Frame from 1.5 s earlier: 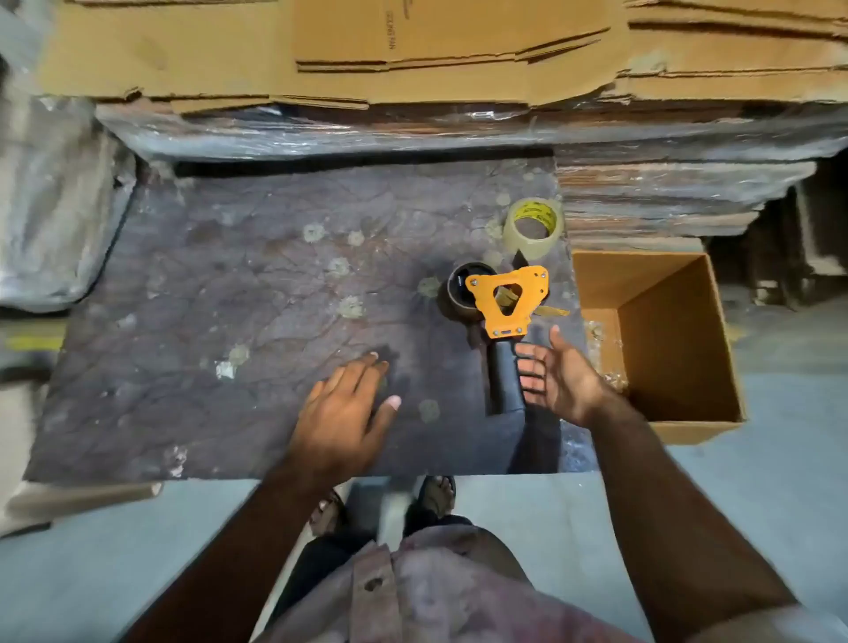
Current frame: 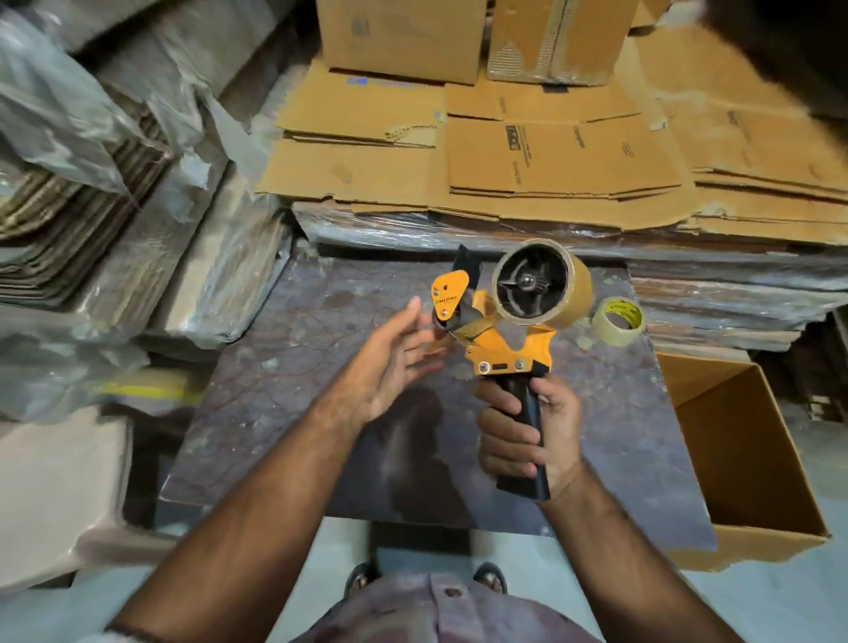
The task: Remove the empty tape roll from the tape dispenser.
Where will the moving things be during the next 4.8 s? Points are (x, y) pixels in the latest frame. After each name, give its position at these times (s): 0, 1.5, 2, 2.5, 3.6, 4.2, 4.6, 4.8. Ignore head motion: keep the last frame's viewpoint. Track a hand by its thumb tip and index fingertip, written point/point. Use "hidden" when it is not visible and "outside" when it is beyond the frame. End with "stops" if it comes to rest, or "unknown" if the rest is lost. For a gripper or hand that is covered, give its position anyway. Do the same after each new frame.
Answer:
orange tape dispenser with black handle: (506, 349) (464, 372) (521, 394) (558, 388) (527, 373) (528, 383) (525, 393) (513, 395)
nearly empty brown tape roll: (541, 284) (497, 317) (541, 348) (584, 338) (556, 322) (541, 320) (543, 329) (523, 331)
left hand: (422, 306)/(444, 324) (389, 344)/(379, 344) (479, 351)/(463, 340) (481, 337)/(452, 342) (501, 382)/(482, 388) (541, 335)/(531, 279) (550, 327)/(539, 291) (513, 313)/(542, 294)
right hand: (512, 383)/(501, 404) (425, 406)/(437, 424) (503, 440)/(525, 460) (536, 427)/(548, 445) (510, 402)/(514, 419) (513, 418)/(527, 444) (520, 433)/(531, 452) (506, 436)/(520, 452)

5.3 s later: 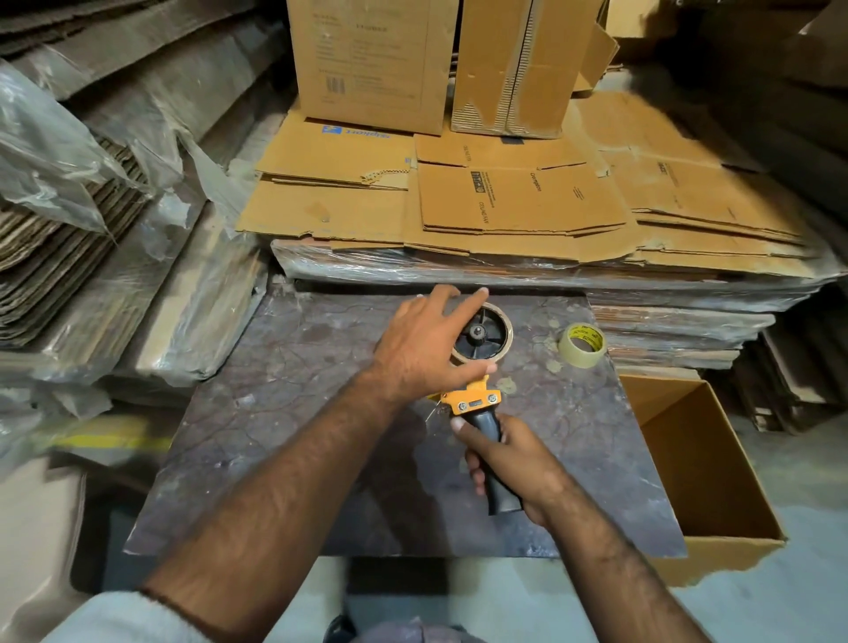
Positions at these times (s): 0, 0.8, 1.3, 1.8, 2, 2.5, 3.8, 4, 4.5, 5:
orange tape dispenser with black handle: (466, 390) (491, 438) (495, 441) (504, 434) (502, 438) (496, 453) (495, 444) (492, 445) (502, 455) (498, 451)
nearly empty brown tape roll: (480, 334) (514, 406) (515, 406) (513, 408) (507, 409) (511, 415) (506, 405) (500, 402) (510, 417) (519, 381)
left hand: (493, 364)/(482, 289) (428, 395)/(435, 380) (436, 451)/(446, 440) (485, 415)/(479, 398) (492, 406)/(487, 384) (503, 401)/(487, 405) (508, 408)/(491, 401) (498, 405)/(482, 396) (500, 401)/(488, 398) (510, 379)/(500, 381)
right hand: (453, 422)/(461, 439) (479, 459)/(485, 480) (490, 461)/(488, 472) (517, 423)/(533, 383) (501, 420)/(517, 380) (527, 419)/(527, 401) (516, 422)/(519, 400) (512, 415)/(517, 395) (521, 421)/(533, 413) (516, 393)/(533, 373)

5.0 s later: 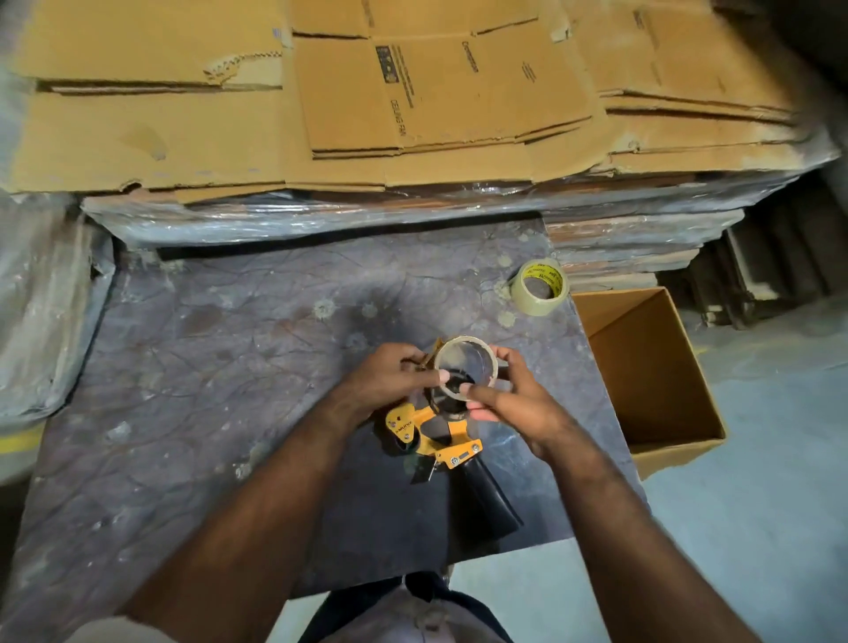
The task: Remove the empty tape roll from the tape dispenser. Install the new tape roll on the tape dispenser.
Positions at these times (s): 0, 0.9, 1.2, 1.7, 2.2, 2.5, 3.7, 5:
nearly empty brown tape roll: (464, 369) (450, 289) stops
clear tape roll with yellow core: (538, 286) (538, 286) (539, 284) (463, 335) (340, 413) (354, 455) (461, 409) (448, 385)
left hand: (450, 377)/(439, 374) (428, 353)/(403, 330) (448, 341)/(425, 319) (451, 356)/(410, 322) (294, 424)/(293, 406) (313, 444)/(310, 446) (425, 426)/(427, 418) (430, 417)/(421, 371)
right hand: (460, 393)/(481, 356) (463, 304)/(471, 285) (528, 320)/(539, 285) (470, 363)/(458, 330) (343, 464)/(333, 416) (315, 509)/(354, 441) (453, 461)/(460, 359) (448, 425)/(439, 342)

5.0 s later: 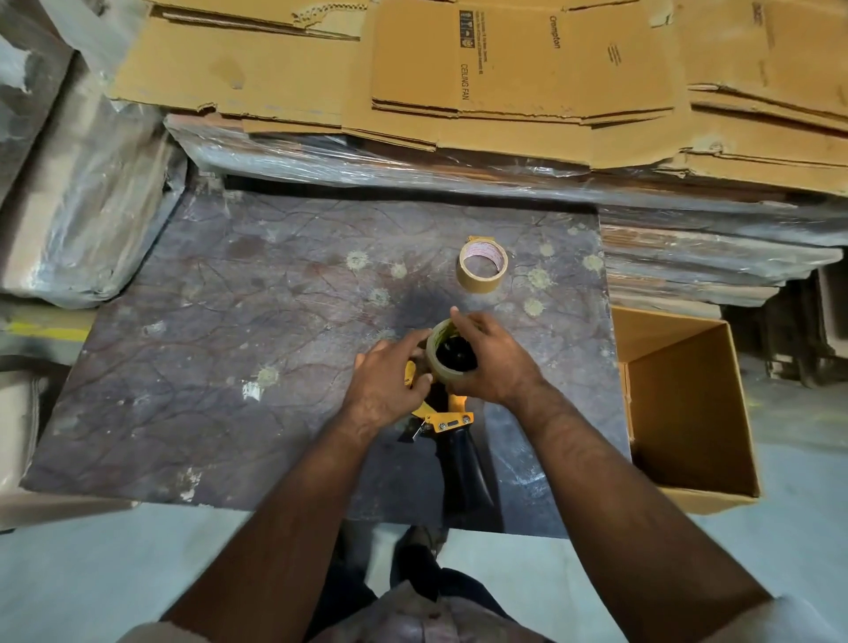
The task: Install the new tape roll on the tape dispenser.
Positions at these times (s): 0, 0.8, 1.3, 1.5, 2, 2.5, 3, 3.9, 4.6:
clear tape roll with yellow core: (454, 351) (459, 358) (460, 362) (457, 360) (453, 356) (461, 369) stops
left hand: (428, 376)/(429, 330) (457, 389)/(439, 325) (445, 393)/(440, 337) (444, 388)/(436, 338) (434, 382)/(433, 338) (435, 378)/(446, 336) (443, 386)/(440, 335) (431, 377)/(432, 345) (426, 371)/(427, 372)
right hand: (444, 388)/(455, 307) (483, 376)/(487, 343) (456, 394)/(481, 333) (448, 394)/(477, 324) (441, 387)/(473, 321) (448, 395)/(489, 339) (454, 398)/(488, 335) (470, 394)/(489, 347) (504, 398)/(482, 410)

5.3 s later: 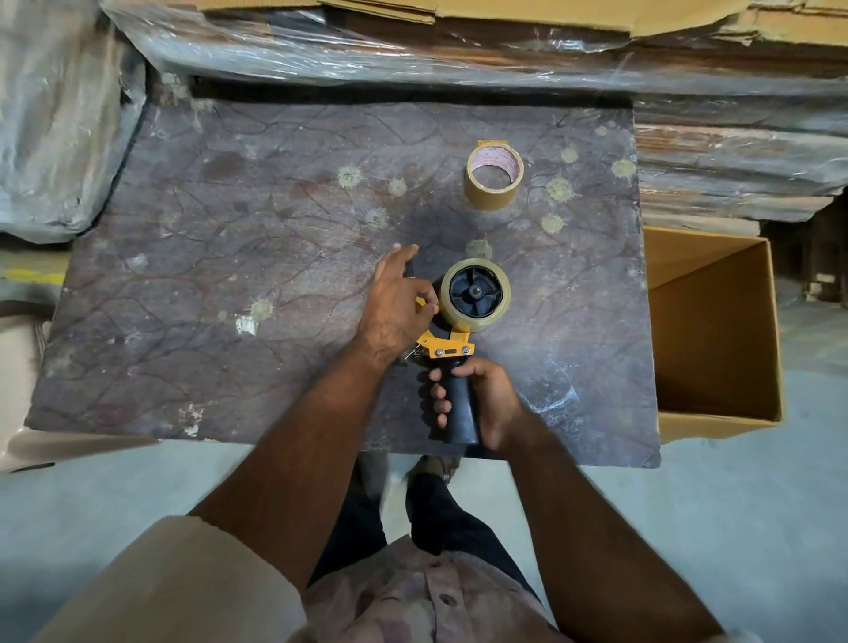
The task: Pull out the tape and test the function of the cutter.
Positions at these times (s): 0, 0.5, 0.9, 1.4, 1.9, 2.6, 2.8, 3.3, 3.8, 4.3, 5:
orange tape dispenser with black handle: (448, 342) (447, 266) (429, 193) (403, 166) (364, 172) (372, 167) (339, 183) (321, 198) (312, 206) (302, 200) (309, 220)
clear tape roll with yellow core: (474, 294) (481, 200) (489, 131) (457, 94) (419, 73) (433, 70) (381, 75) (363, 90) (354, 92) (343, 97) (354, 119)
left hand: (432, 305)/(433, 307) (430, 236)/(423, 236) (362, 187)/(368, 188) (265, 169)/(270, 171) (170, 96)/(176, 94) (161, 73)/(170, 79) (140, 16)/(152, 18) (180, 24)/outside (176, 53)/(172, 40) (212, 245)/(180, 24) (150, 137)/(210, 105)
right hand: (453, 373)/(433, 375) (437, 302)/(427, 317) (416, 241)/(404, 257) (388, 223)/(370, 239) (356, 233)/(335, 255) (370, 238)/(348, 262) (335, 256)/(310, 285) (319, 273)/(297, 306) (308, 283)/(290, 314) (294, 269)/(277, 302) (297, 290)/(284, 318)

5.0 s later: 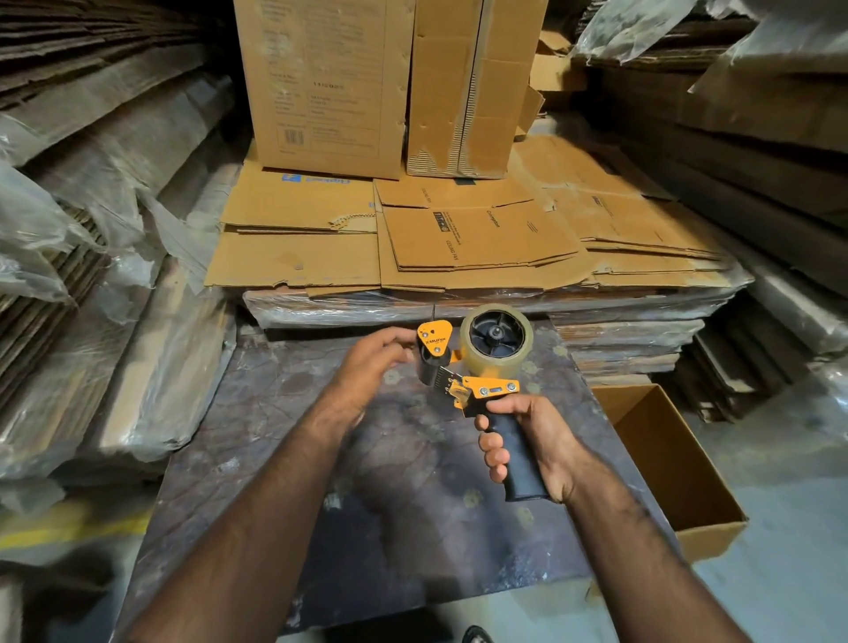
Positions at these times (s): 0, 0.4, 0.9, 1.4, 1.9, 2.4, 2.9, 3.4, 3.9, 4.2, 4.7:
orange tape dispenser with black handle: (484, 381) (485, 378) (451, 405) (475, 433) (570, 453) (592, 463) (599, 467) (605, 469) (618, 489) (632, 537) (662, 568)
clear tape roll with yellow core: (497, 339) (483, 322) (403, 434) (428, 463) (583, 408) (610, 422) (613, 424) (620, 426) (627, 438) (641, 486) (667, 534)
left hand: (412, 356)/(427, 341) (375, 328)/(393, 329) (407, 371)/(421, 397) (450, 406)/(448, 435) (482, 420)/(491, 465) (531, 439)/(530, 476) (511, 418)/(534, 451) (536, 443)/(565, 502) (544, 483)/(544, 490) (564, 491)/(562, 484) (603, 490)/(594, 485)
right hand: (484, 413)/(484, 426) (489, 413)/(485, 418) (490, 442)/(497, 414) (503, 472)/(512, 447) (557, 485)/(572, 496) (582, 489)/(593, 502) (582, 495)/(607, 510) (590, 497)/(613, 514) (606, 517)/(632, 532) (625, 562)/(646, 578) (667, 599)/(679, 624)

